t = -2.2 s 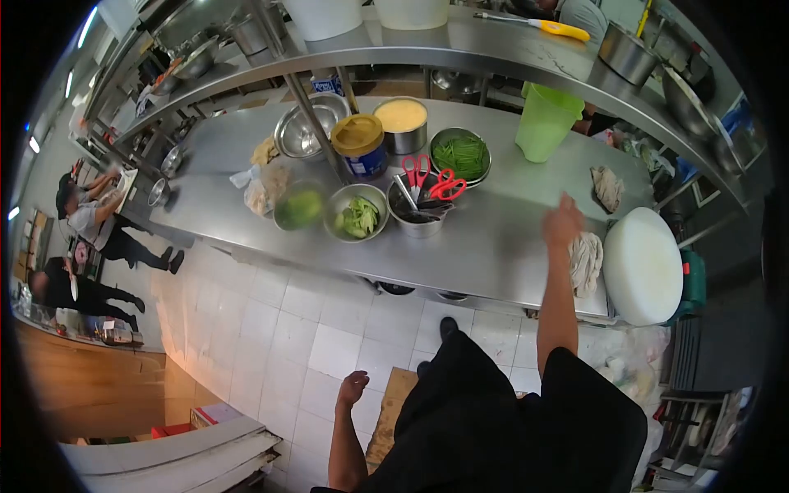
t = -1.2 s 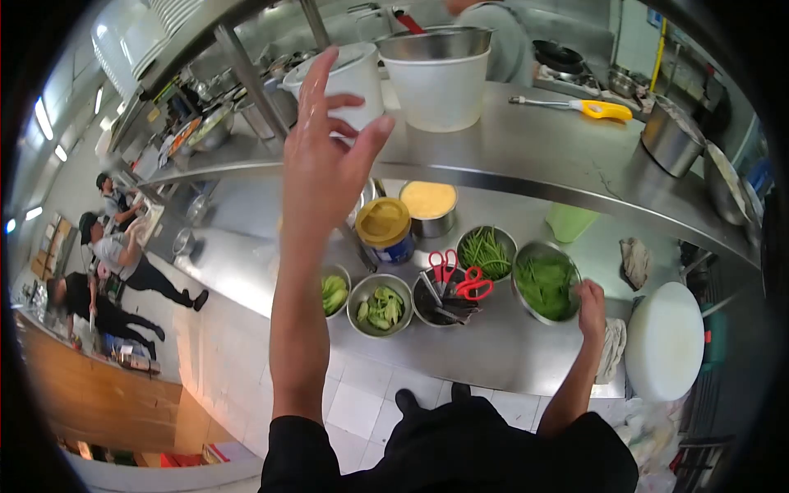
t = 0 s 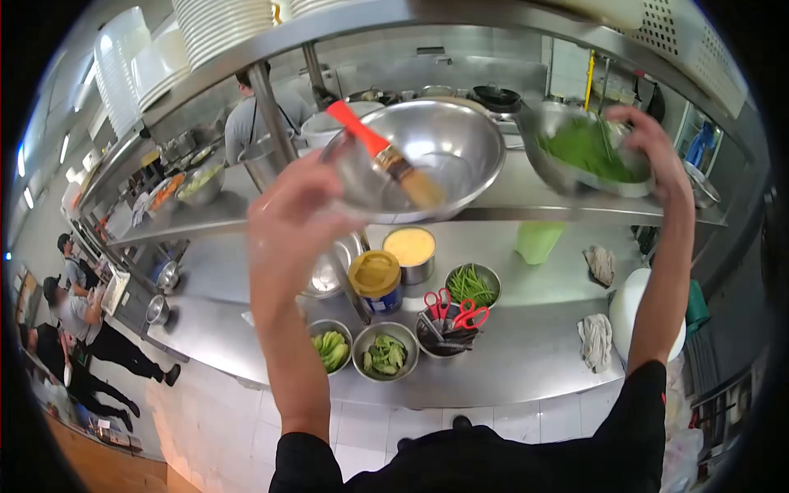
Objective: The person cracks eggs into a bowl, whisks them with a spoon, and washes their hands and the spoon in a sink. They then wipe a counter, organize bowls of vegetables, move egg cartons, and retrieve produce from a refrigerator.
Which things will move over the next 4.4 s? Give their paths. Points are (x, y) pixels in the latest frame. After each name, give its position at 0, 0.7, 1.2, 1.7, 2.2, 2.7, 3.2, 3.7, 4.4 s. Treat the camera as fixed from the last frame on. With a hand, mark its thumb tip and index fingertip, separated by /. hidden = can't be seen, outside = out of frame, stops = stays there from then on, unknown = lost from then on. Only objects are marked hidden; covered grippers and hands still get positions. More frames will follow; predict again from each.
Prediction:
large steel bowl of green stalks: (588, 150) (446, 100) stops
steel bowl with red basting brush: (414, 160) (277, 405) (273, 401) (266, 356) (292, 325) (292, 325) (296, 317) (302, 320) (302, 320)
steel bowl of bok choy: (328, 348) (328, 348) (328, 348) (328, 356) (336, 378) (337, 375) (328, 357) stops
steel bowl of green vegetable pieces: (385, 352) (385, 352) (385, 352) (385, 352) (385, 352) (385, 352) (385, 336) (439, 401) (709, 325)
left hand: (346, 231)/(332, 206) (288, 440)/(275, 432) (292, 432)/(282, 427) (278, 383)/(269, 378) (292, 357)/(286, 352) (299, 344)/(294, 338) (287, 343)/(280, 332) (293, 390)/(284, 384) (460, 485)/(458, 483)
right hand: (626, 133)/(608, 112) (514, 173)/(509, 161) (332, 394)/(328, 372) (343, 382)/(349, 371) (356, 404)/(360, 393) (356, 400)/(360, 388) (388, 363)/(399, 369) (473, 411)/(468, 409) (721, 337)/(720, 330)

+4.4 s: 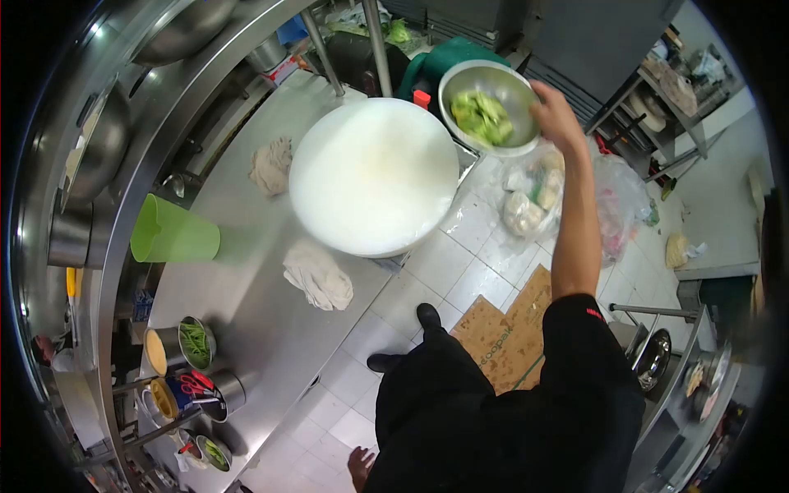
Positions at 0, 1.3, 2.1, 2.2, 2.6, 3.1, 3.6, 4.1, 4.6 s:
steel bowl of green vegetable pieces: (491, 107) outside hidden hidden hidden hidden hidden hidden hidden
small steel bowl of green beans: (195, 343) (195, 343) (195, 343) (195, 343) (195, 343) (195, 343) (195, 343) (202, 307) (170, 482)
left hand: (357, 452)/(358, 446) (367, 380)/(369, 378) (367, 437)/(366, 435) (355, 462)/(355, 462) (378, 465)/(378, 459) (389, 453)/(390, 447) (320, 456)/(325, 452) (253, 470)/(255, 462) outside
right hand: (535, 110)/(527, 97) outside (390, 368)/(387, 359) (331, 380)/(325, 372) (106, 441)/(92, 435) unknown

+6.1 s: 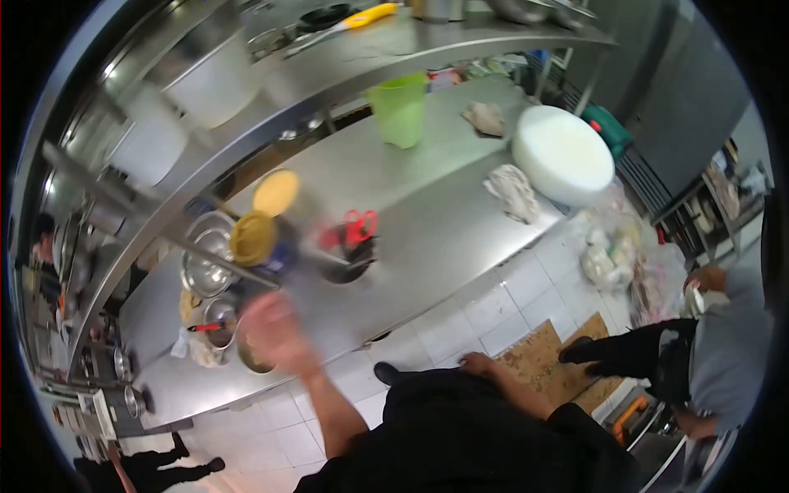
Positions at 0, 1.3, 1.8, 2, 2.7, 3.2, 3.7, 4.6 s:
glass refrigerator door: hidden (548, 35) (548, 35) (548, 35) (548, 35) (548, 35) (571, 27) (514, 3)
left hand: (281, 331)/(274, 313) (601, 66)/(589, 58) (587, 52)/(591, 60) (586, 52)/(590, 59) (583, 66)/(577, 71) (542, 56)/(542, 56) (521, 88)/(520, 91) outside
right hand: (459, 371)/(457, 365) (631, 307)/(626, 310) (654, 184)/(651, 184) (648, 160)/(646, 161) (604, 98)/(609, 100) (574, 23)/(578, 26) outside outside

